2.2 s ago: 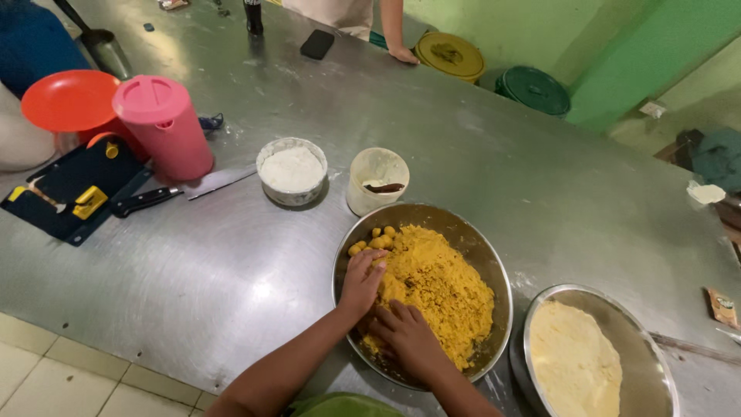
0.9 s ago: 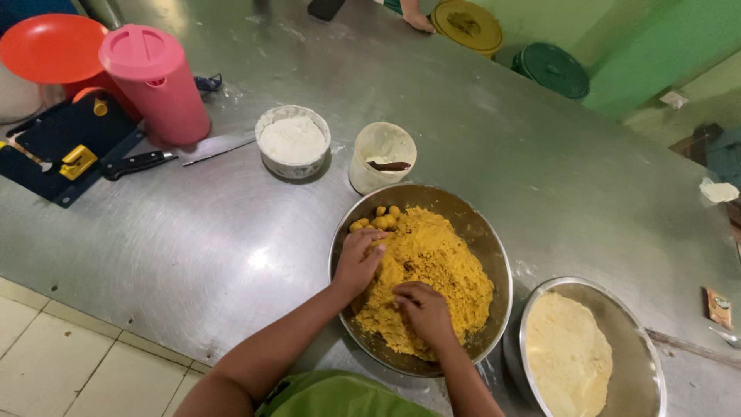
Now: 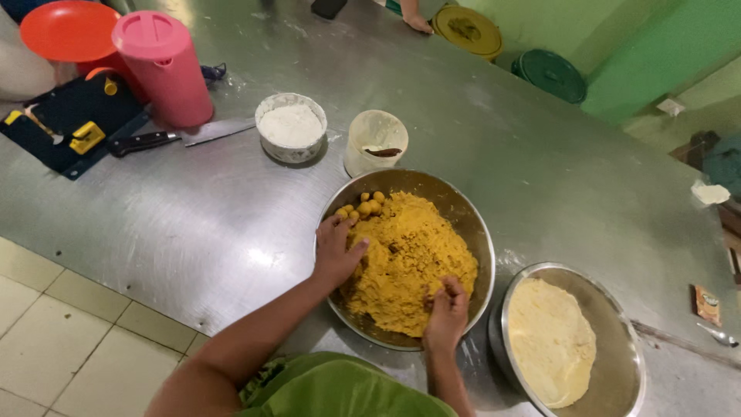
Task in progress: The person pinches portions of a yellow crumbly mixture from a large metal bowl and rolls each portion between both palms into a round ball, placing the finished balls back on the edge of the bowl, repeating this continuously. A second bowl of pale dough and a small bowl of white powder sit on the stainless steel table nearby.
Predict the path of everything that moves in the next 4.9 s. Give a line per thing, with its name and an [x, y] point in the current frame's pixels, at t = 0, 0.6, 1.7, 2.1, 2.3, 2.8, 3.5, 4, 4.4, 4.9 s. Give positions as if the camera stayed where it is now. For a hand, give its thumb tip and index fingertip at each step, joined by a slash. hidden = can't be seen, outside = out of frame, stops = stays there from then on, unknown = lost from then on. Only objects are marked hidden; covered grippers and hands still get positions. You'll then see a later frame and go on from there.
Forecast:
large metal bowl of yellow mixture: [405, 259] [391, 270] stops
small yellow dough ball: hidden hidden hidden hidden hidden hidden [404, 288] [390, 258] [398, 273] hidden
left hand: [368, 241]/[353, 217] [373, 262]/[387, 261] [396, 251]/[419, 246] [397, 246]/[424, 253] [399, 250]/[422, 251] [401, 257]/[425, 262] [398, 258]/[423, 264] [373, 228]/[404, 236] [376, 239]/[407, 249] [366, 251]/[377, 242]
right hand: [444, 291]/[446, 281] [418, 287]/[418, 272] [406, 256]/[431, 230] [428, 242]/[447, 224] [420, 253]/[438, 225] [416, 270]/[438, 239] [410, 279]/[440, 244] [422, 261]/[432, 237] [385, 277]/[396, 259] [431, 272]/[440, 263]

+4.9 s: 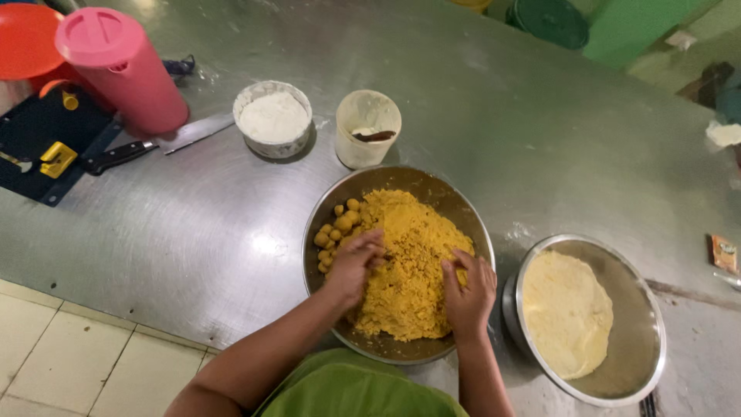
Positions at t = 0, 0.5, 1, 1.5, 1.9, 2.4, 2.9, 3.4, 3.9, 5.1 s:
left hand: [373, 247]/[382, 236] [387, 265]/[389, 259] [387, 271]/[389, 261] [384, 262]/[386, 259] [380, 255]/[382, 254] [379, 249]/[382, 252] [382, 249]/[382, 253] [382, 249]/[384, 253] [391, 246]/[409, 251] [381, 252]/[408, 255]
right hand: [443, 265]/[451, 255] [456, 277]/[452, 267] [413, 262]/[421, 235] [395, 246]/[385, 234] [397, 247]/[392, 243] [401, 238]/[395, 234] [403, 234]/[401, 223] [427, 243]/[425, 227] [407, 268]/[409, 249] [413, 256]/[430, 232]

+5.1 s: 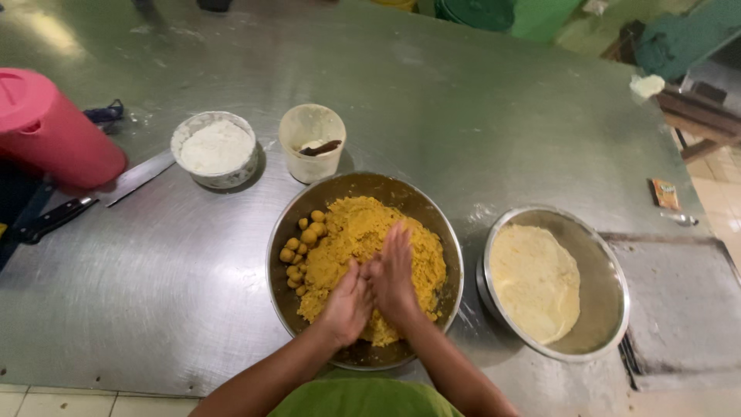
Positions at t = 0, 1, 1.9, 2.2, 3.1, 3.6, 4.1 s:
left hand: [352, 261]/[380, 257] [357, 262]/[386, 258] [343, 256]/[372, 244] [352, 248]/[381, 237] [367, 254]/[394, 249] [360, 256]/[389, 248] [343, 233]/[353, 226]
right hand: [383, 259]/[396, 232] [376, 265]/[398, 227] [364, 272]/[371, 236] [370, 270]/[382, 231] [376, 274]/[385, 236] [375, 263]/[384, 225] [395, 245]/[400, 233]

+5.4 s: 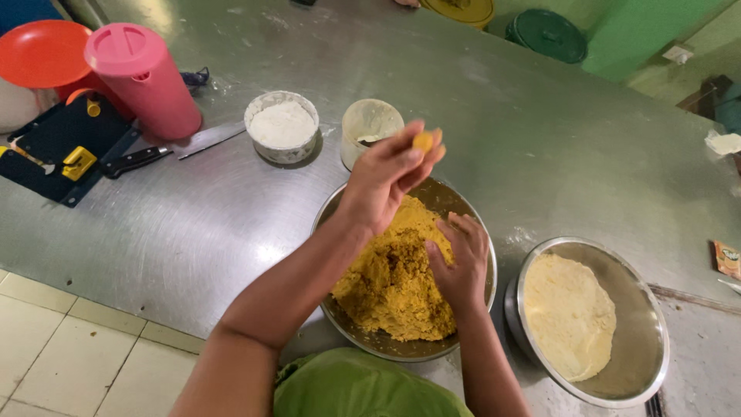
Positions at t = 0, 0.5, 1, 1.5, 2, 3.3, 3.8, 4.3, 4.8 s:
small yellow dough ball: [423, 142] [467, 171] [469, 165] [455, 149] [449, 140] [424, 162] stops
left hand: [412, 157]/[414, 133] [471, 187]/[443, 181] [476, 173]/[455, 179] [454, 159]/[457, 163] [444, 159]/[455, 148] [417, 182]/[425, 170] [413, 183]/[420, 171] [410, 182]/[417, 168] [406, 181]/[419, 166]
right hand: [430, 243]/[440, 223] [429, 262]/[435, 245] [426, 263]/[429, 250] [425, 254]/[426, 246] [435, 223]/[439, 212] [445, 196]/[451, 172] [433, 186]/[437, 163] stops

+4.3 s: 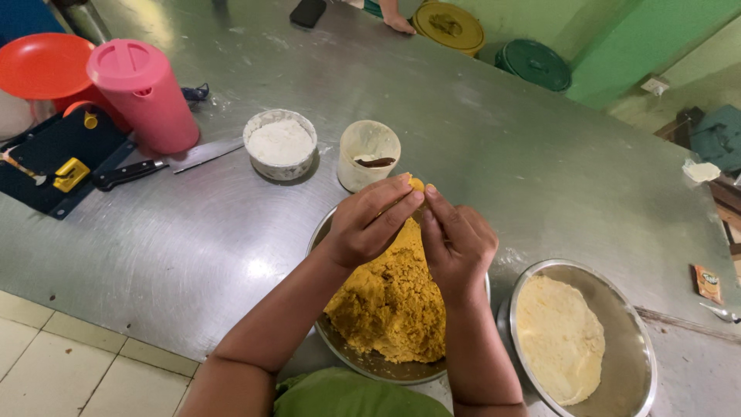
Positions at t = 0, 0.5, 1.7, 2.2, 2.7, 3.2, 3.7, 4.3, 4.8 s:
small yellow dough ball: [417, 185] [420, 186] [421, 197] [412, 204] [408, 204] [415, 208] [402, 206] [413, 206] [417, 226]
left hand: [409, 205]/[418, 192] [406, 205]/[420, 191] [407, 217]/[420, 201] [403, 218]/[418, 211] [401, 218]/[418, 214] [406, 222]/[421, 215] [400, 217]/[415, 215] [400, 219]/[412, 209] [407, 227]/[406, 201]
right hand: [430, 208]/[431, 189] [428, 212]/[432, 192] [425, 236]/[409, 214] [436, 228]/[427, 201] [432, 224]/[421, 194] [432, 226]/[428, 194] [426, 224]/[410, 196] [422, 222]/[426, 186] [407, 238]/[424, 218]

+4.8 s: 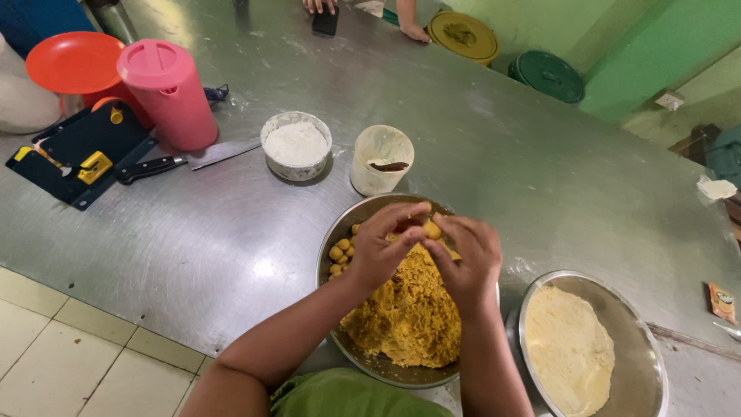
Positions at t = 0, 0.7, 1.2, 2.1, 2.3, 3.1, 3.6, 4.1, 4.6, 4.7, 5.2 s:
small yellow dough ball: [432, 229] [412, 255] [365, 243] hidden hidden hidden [363, 235] [381, 262] [399, 287] [400, 294] hidden
left hand: [422, 230]/[422, 205] [400, 249]/[400, 247] [361, 247]/[365, 238] [358, 254]/[363, 247] [362, 254]/[363, 243] [359, 252]/[365, 242] [360, 253]/[367, 242] [376, 262]/[374, 249] [393, 264]/[411, 272] [396, 270]/[413, 282] [386, 261]/[420, 262]
right hand: [422, 241]/[439, 222] [396, 269]/[421, 242] [432, 271]/[433, 257] [427, 264]/[425, 253] [424, 266]/[426, 256] [440, 273]/[444, 259] [443, 274]/[451, 254] [434, 284]/[441, 265] [420, 283]/[430, 255] [426, 277]/[436, 247] [402, 287]/[409, 247]

